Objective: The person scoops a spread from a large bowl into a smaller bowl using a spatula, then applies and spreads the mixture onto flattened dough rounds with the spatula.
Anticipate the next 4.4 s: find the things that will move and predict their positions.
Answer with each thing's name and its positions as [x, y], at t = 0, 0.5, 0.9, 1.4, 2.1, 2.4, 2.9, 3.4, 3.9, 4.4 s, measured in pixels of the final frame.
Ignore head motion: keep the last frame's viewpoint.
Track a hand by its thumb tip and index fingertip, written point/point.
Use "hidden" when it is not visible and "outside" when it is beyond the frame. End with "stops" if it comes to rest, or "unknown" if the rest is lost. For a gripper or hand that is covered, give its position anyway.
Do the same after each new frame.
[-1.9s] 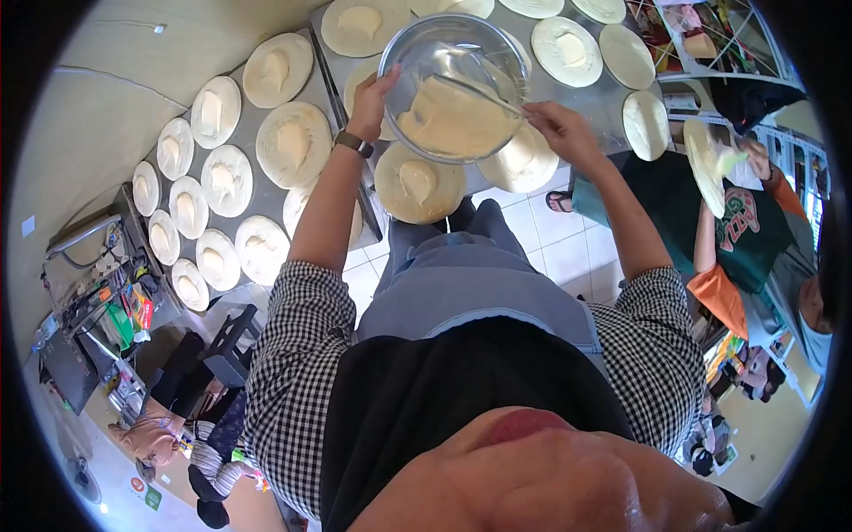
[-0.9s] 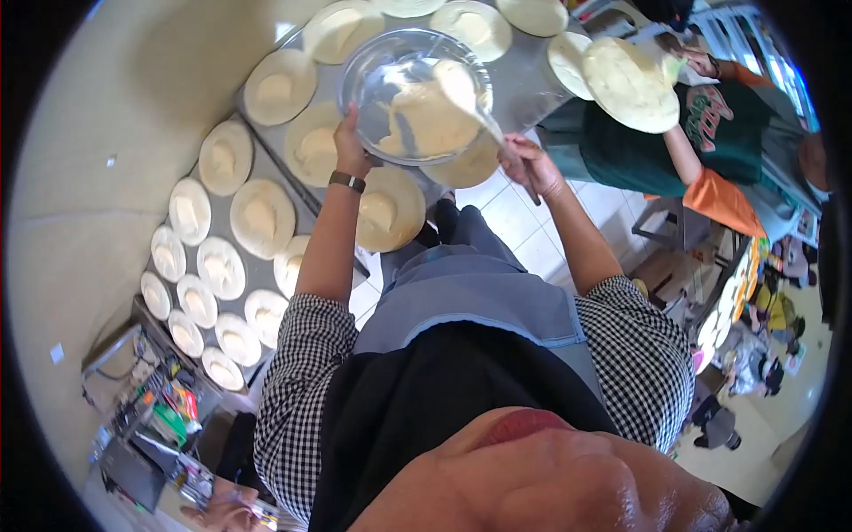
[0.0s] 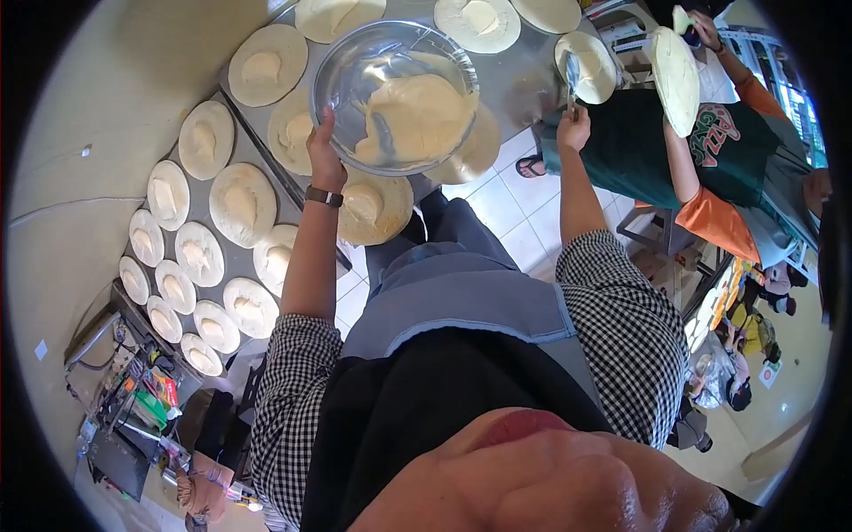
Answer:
stainless steel mixing bowl: [394, 98] [352, 140] [326, 155] [369, 109] [391, 54] [377, 66] [337, 123] [299, 182] [292, 156] [329, 102]
long metal spoon: [571, 88] [442, 144] [395, 178] [422, 158] [569, 13] [541, 15] [454, 97] [393, 183] [373, 171] outside
left hand: [323, 110]/[339, 105] [305, 109]/[318, 104] [299, 111]/[312, 115] [319, 93]/[332, 98] [317, 72]/[332, 72] [305, 89]/[321, 86] [284, 121]/[299, 114] [265, 145]/[282, 142] [254, 153]/[276, 147] [266, 146]/[287, 132]
right hand: [569, 111]/[575, 106] [496, 156]/[485, 141] [436, 179]/[429, 172] [466, 162]/[451, 163] [563, 26]/[570, 18] [543, 32]/[549, 22] [504, 116]/[489, 101] [427, 172]/[420, 171] [423, 161]/[412, 165] outside

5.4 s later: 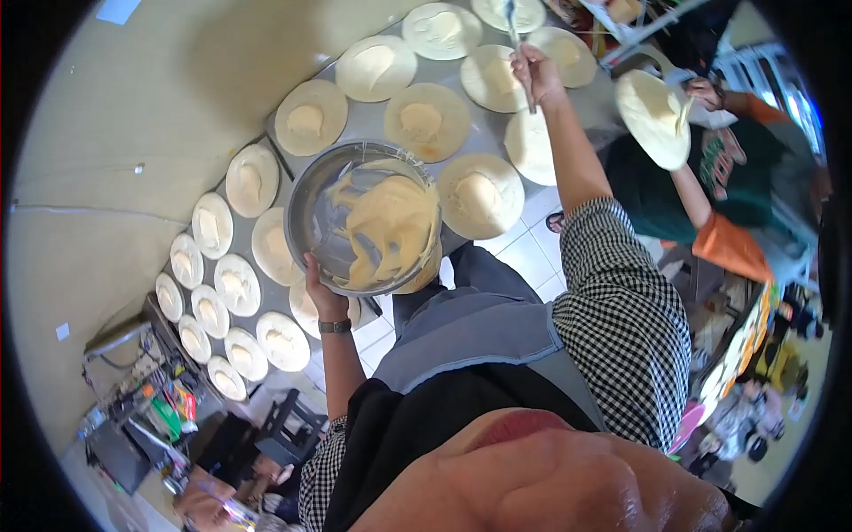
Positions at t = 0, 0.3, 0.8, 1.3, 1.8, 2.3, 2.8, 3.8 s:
stainless steel mixing bowl: [362, 218] [453, 264] [549, 333] [663, 374] [696, 331] [705, 316] [635, 450] hidden
long metal spoon: [519, 53] [541, 236] [548, 325] [657, 381] [690, 366] [700, 342] [636, 437] [490, 333]
left hand: [303, 256]/[320, 241] [364, 258]/[384, 246] [456, 280]/[463, 269] [633, 333]/[627, 329] [680, 308]/[673, 308] [695, 301]/[680, 296] [577, 350]/[566, 343] [388, 330]/[407, 320]
right hand: [521, 48]/[514, 44] [553, 266]/[547, 248] [554, 354]/[553, 340] [650, 399]/[650, 392] [687, 375]/[687, 370] [700, 350]/[698, 345] [632, 444]/[634, 438] [511, 348]/[506, 339]

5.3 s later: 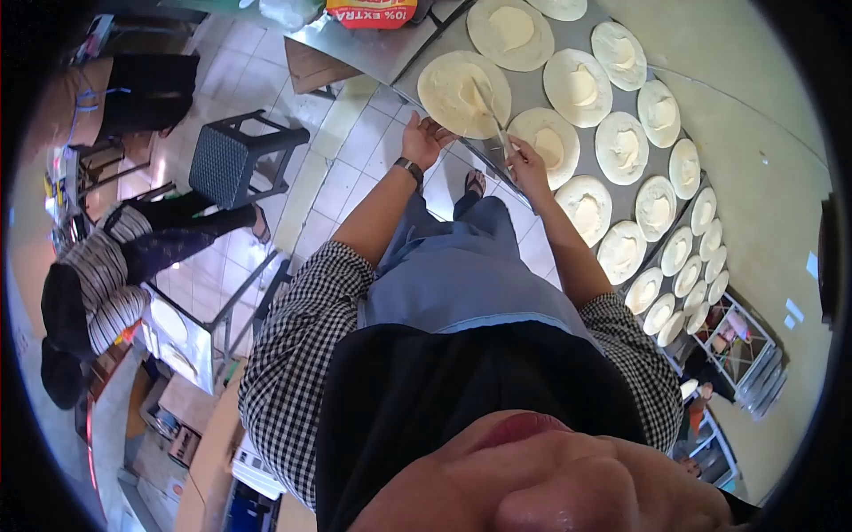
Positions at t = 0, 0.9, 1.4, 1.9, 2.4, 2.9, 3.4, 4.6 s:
long metal spoon: [498, 126] [448, 123] [501, 118] [460, 111] [499, 148] [498, 135] [429, 153] [537, 94]
flat dough round with spread: [463, 93] hidden hidden hidden hidden hidden [421, 88] hidden
right hand: [510, 152]/[507, 138] [486, 155]/[481, 132] [507, 167]/[508, 145] [481, 146]/[479, 124] [533, 183]/[518, 154] [501, 175]/[506, 150] [462, 182]/[456, 160] [583, 135]/[564, 103]

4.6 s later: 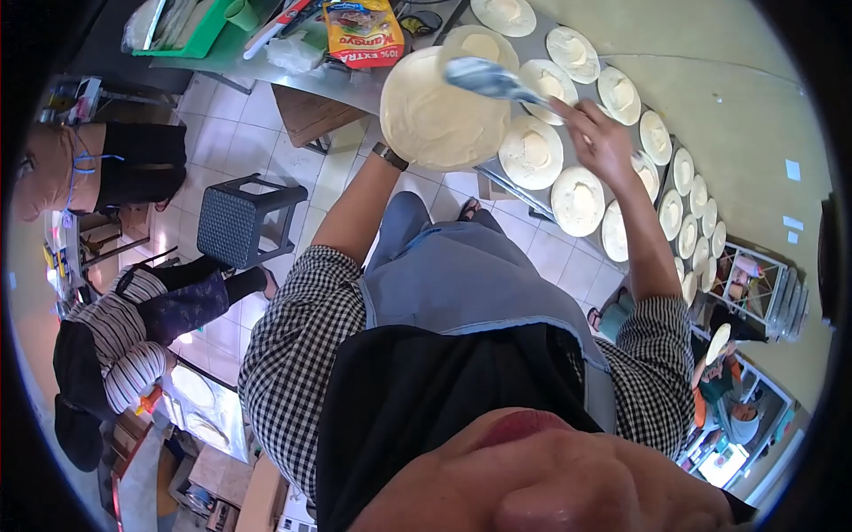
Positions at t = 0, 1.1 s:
long metal spoon: [532, 98] [482, 162]
right hand: [575, 123]/[556, 101] [502, 197]/[496, 179]

